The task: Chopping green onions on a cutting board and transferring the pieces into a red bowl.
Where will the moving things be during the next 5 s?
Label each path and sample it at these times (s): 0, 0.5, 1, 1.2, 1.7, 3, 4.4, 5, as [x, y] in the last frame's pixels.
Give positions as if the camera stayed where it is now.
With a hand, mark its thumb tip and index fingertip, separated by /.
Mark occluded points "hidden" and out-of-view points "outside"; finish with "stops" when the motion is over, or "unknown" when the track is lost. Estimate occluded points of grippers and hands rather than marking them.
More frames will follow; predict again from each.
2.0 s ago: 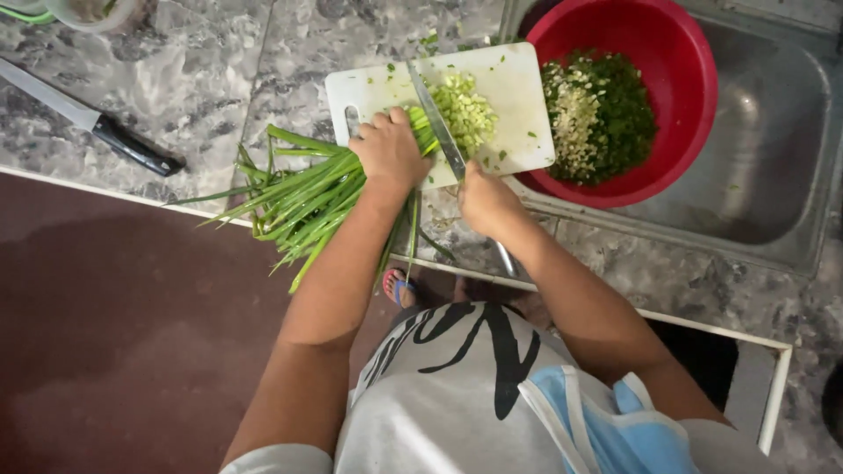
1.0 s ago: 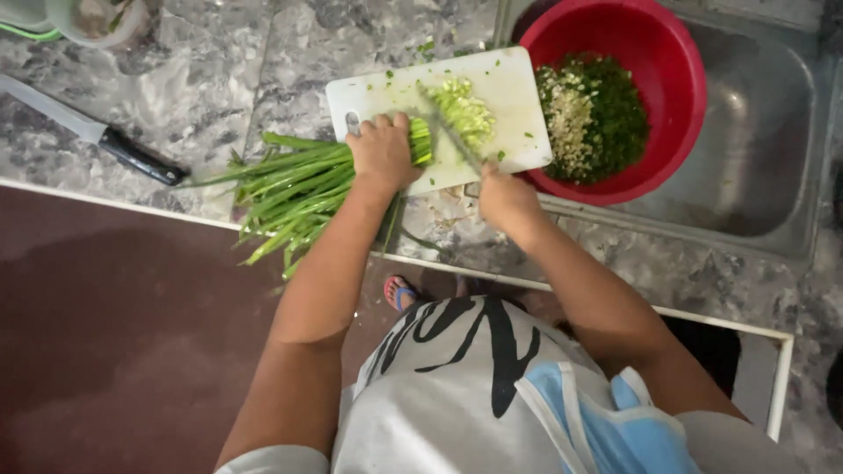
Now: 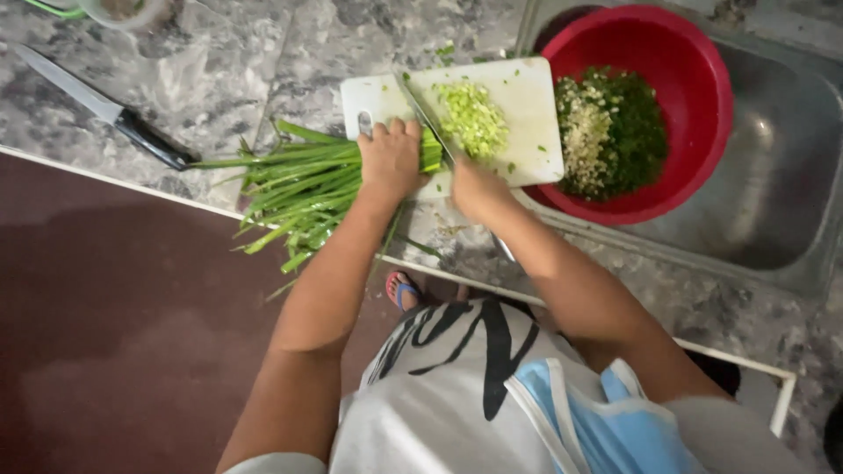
silver-handled kitchen knife: [445, 151] [463, 174] [456, 170] [440, 154] [480, 144] [560, 148] [482, 187] [487, 181]
bunch of green onions: [323, 178] [326, 178] [324, 176] [324, 179] [351, 182] [370, 182] [340, 213] [341, 208]
white plastic cutting board: [452, 129] [452, 129] [452, 129] [452, 129] [475, 129] [508, 149] [502, 164] [502, 164]
left hand: [427, 180]/[411, 134] [426, 182]/[405, 134] [426, 182]/[407, 136] [426, 182]/[408, 134] [457, 184]/[437, 135] [474, 200]/[463, 143] [439, 219]/[424, 171] [449, 201]/[422, 152]
right hand: [460, 177]/[461, 168] [473, 203]/[479, 195] [475, 201]/[472, 195] [454, 184]/[454, 176] [485, 187]/[495, 167] [561, 169]/[567, 150] [580, 92]/[581, 94] [495, 208]/[501, 170]

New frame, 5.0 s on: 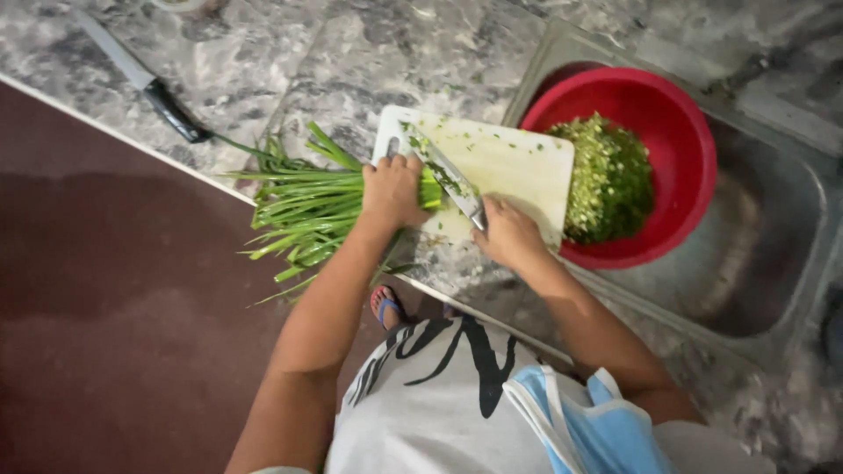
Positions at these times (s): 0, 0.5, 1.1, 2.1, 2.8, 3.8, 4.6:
silver-handled kitchen knife: [468, 204] [575, 178] [491, 193] [461, 188] [463, 202] [466, 196] [451, 189]
bunch of green onions: [327, 204] [329, 200] [348, 184] [348, 191] stops
left hand: [429, 216]/[412, 167] [431, 219]/[412, 168] [451, 195]/[427, 143] [447, 192]/[426, 149] [443, 191]/[421, 153] [437, 195]/[418, 151] [439, 202]/[413, 146]
right hand: [472, 232]/[485, 198] [568, 214]/[577, 203] [487, 234]/[496, 212] [464, 213]/[467, 210] [457, 238]/[466, 236] [463, 230]/[472, 225] [448, 227]/[453, 230]

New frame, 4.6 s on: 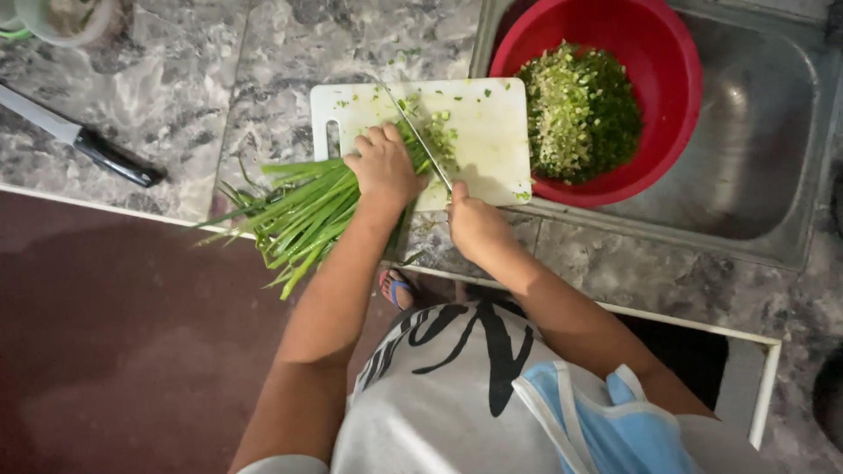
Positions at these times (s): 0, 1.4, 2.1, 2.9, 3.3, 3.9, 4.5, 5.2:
silver-handled kitchen knife: [440, 171] [443, 177] [433, 174] [425, 169] [427, 171] [454, 197] [426, 180] [432, 194]
bunch of green onions: [325, 198] [317, 196] [312, 198] [313, 199] [314, 204] [307, 204] stops
left hand: [427, 182]/[385, 130] [415, 194]/[393, 147] [421, 203]/[394, 152] [415, 198]/[385, 155] [417, 194]/[389, 155] [412, 182]/[371, 145] [406, 180]/[366, 135] [411, 182]/[368, 144]
right hand: [447, 211]/[452, 211] [451, 208]/[459, 200] [452, 204]/[450, 186] [431, 194]/[442, 181] [440, 195]/[441, 185] [475, 227]/[474, 208] [438, 220]/[444, 213] [444, 227]/[450, 210]

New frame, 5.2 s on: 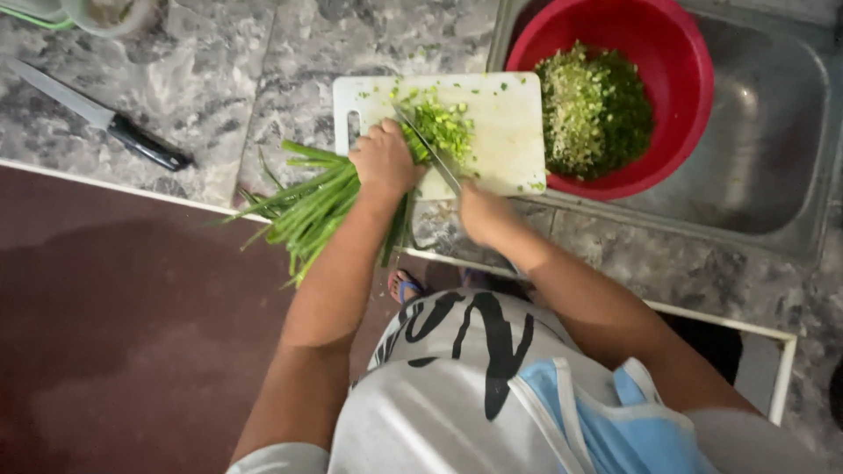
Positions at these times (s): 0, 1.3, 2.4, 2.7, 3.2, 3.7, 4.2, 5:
silver-handled kitchen knife: [450, 179] [448, 162] [451, 172] [435, 152] [439, 164] [434, 161] [483, 142] [577, 142]
bunch of green onions: [327, 195] [335, 192] [339, 194] [333, 198] [327, 194] [330, 196] [369, 187] [382, 158]
white plastic cutting board: [439, 136] [439, 136] [439, 136] [439, 136] [439, 136] [439, 136] [477, 131] [465, 122]
left hand: [428, 172]/[387, 134] [435, 179]/[384, 116] [416, 157]/[386, 118] [403, 144]/[391, 126] [420, 183]/[397, 140] [423, 183]/[395, 141] [460, 171]/[435, 132] [470, 156]/[454, 111]
right hand: [462, 211]/[467, 196] [459, 198]/[466, 195] [469, 203]/[468, 196] [449, 173]/[451, 158] [452, 200]/[458, 189] [452, 189]/[451, 175] [497, 169]/[501, 158] [573, 152]/[574, 154]

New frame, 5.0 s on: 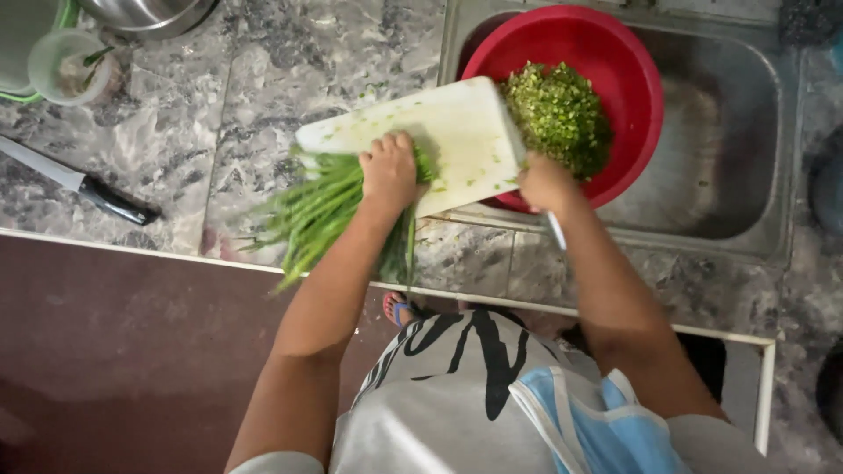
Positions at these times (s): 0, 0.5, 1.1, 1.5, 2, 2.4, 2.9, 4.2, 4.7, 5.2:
silver-handled kitchen knife: [523, 165] [466, 171] [441, 165] [432, 153] [442, 175] [422, 151] [426, 160] [435, 172] [434, 171] [427, 173]
bunch of green onions: [336, 195] [334, 182] [338, 189] [337, 188] [334, 188] [334, 188] [334, 192] [320, 178] [320, 194] [327, 205]
white plastic cutting board: [419, 151] [401, 158] stops
left hand: [423, 184]/[401, 144] [433, 186]/[400, 126] [430, 183]/[402, 140] [431, 175]/[401, 139] [423, 176]/[391, 134] [422, 179]/[391, 136] [423, 180]/[393, 140] [419, 181]/[378, 113] [394, 162]/[378, 130] [421, 184]/[382, 143]
right hand: [518, 175]/[523, 176] [470, 203]/[478, 195] [452, 193]/[451, 183] [442, 187]/[441, 170] [454, 203]/[458, 190] [434, 178]/[435, 167] [441, 184]/[441, 176] [438, 192]/[446, 187] [441, 199]/[447, 188] [438, 203]/[437, 200]

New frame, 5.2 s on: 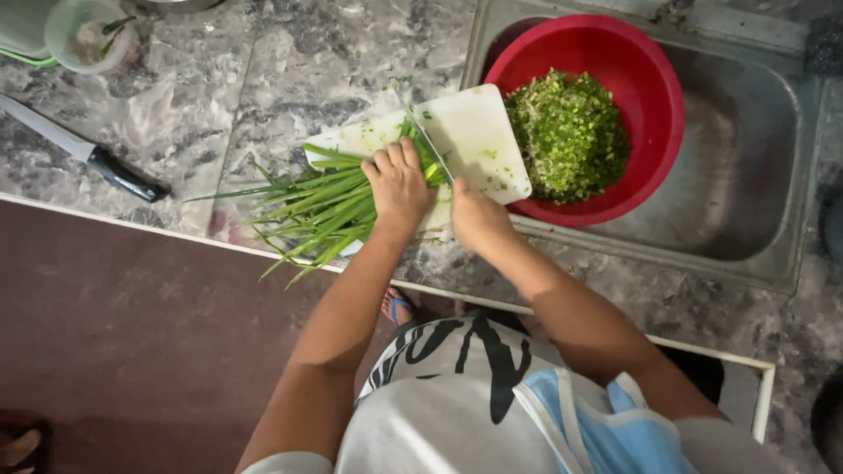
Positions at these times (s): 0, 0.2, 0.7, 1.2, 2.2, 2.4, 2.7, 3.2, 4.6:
silver-handled kitchen knife: [448, 174] [448, 178] [455, 197] [449, 188] [450, 191] [439, 176] [459, 199] [430, 191] [423, 184]
bunch of green onions: [341, 198] [340, 198] [339, 201] [329, 199] [331, 202] [331, 201] [326, 204] [323, 215] [322, 221]
left hand: [437, 185]/[402, 140] [436, 192]/[402, 141] [413, 169]/[401, 142] [419, 194]/[406, 157] [425, 205]/[401, 167] [421, 198]/[403, 169] [419, 198]/[400, 171] [382, 169]/[370, 153] [412, 191]/[374, 157]
right hand: [457, 206]/[455, 202] [463, 209]/[459, 205] [466, 220]/[464, 215] [467, 216]/[465, 212] [471, 217]/[469, 210] [457, 205]/[453, 198] [482, 221]/[476, 205] [447, 218]/[447, 213] [437, 212]/[441, 207]

